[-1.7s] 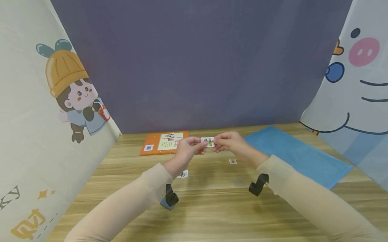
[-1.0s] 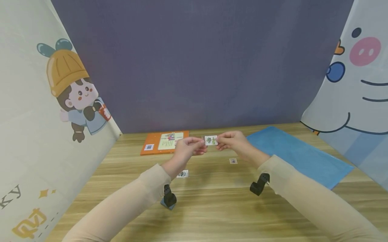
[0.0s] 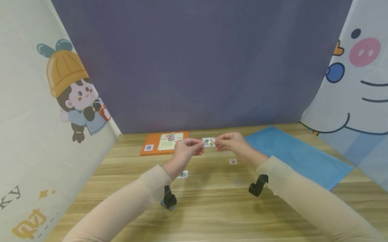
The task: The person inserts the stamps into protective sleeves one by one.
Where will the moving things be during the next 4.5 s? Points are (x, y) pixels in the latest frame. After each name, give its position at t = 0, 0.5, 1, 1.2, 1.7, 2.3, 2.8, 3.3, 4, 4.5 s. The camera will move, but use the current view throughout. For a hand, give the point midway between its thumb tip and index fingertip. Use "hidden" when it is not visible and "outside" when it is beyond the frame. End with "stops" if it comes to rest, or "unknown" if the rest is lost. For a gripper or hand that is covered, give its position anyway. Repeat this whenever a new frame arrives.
white stamp with green picture in clear sleeve: (209, 143) (207, 142) (207, 145) (207, 148) (210, 157) (207, 168) stops
left hand: (205, 144) (205, 145) (204, 144) (205, 147) (206, 159) (204, 172) (204, 174) (205, 169) (228, 173) (240, 183)
right hand: (216, 142) (216, 140) (215, 143) (215, 146) (216, 157) (214, 169) (214, 172) (216, 168) (232, 155) (236, 159)

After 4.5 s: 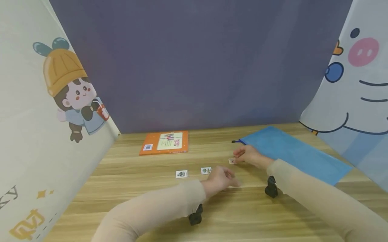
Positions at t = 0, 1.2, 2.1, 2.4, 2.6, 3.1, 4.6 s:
small beige stamp: (232, 161) (233, 164) (229, 148) (225, 141) (223, 138) (217, 134) (215, 139)
small clear protective sleeve: (238, 183) (238, 184) (220, 154) (216, 141) (214, 139) (207, 136) (212, 138)
left hand: (240, 183) (240, 185) (222, 153) (216, 142) (215, 141) stops
right hand: (236, 159) (236, 163) (231, 146) (228, 140) (225, 138) (220, 134) (217, 139)

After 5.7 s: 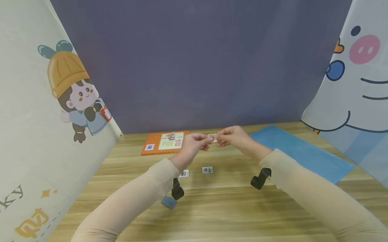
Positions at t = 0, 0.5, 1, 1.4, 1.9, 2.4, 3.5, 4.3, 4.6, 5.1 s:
small beige stamp: (213, 138) (212, 138) (213, 136) (213, 138) (212, 139) (211, 139) (211, 140) (215, 142) (220, 144) (226, 153)
small clear protective sleeve: (211, 138) (211, 138) (213, 136) (211, 138) (211, 139) (210, 139) (210, 140) (215, 142) (220, 144) (226, 153)
left hand: (214, 139) (213, 138) (210, 136) (209, 138) (209, 139) (208, 140) (209, 141) (214, 141) (219, 145) (226, 155)
right hand: (218, 138) (217, 137) (218, 137) (218, 138) (217, 138) (216, 139) (216, 140) (219, 141) (225, 143) (231, 152)

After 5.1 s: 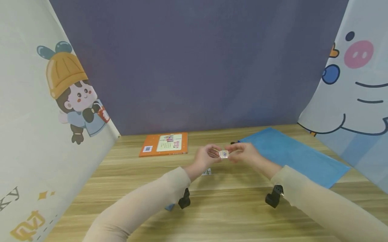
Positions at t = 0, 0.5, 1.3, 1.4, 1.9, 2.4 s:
small beige stamp: (224, 155) (229, 163) (231, 168) stops
small clear protective sleeve: (224, 155) (229, 163) (231, 168) stops
left hand: (224, 157) (229, 166) (231, 171) stops
right hand: (229, 153) (233, 162) (235, 169) stops

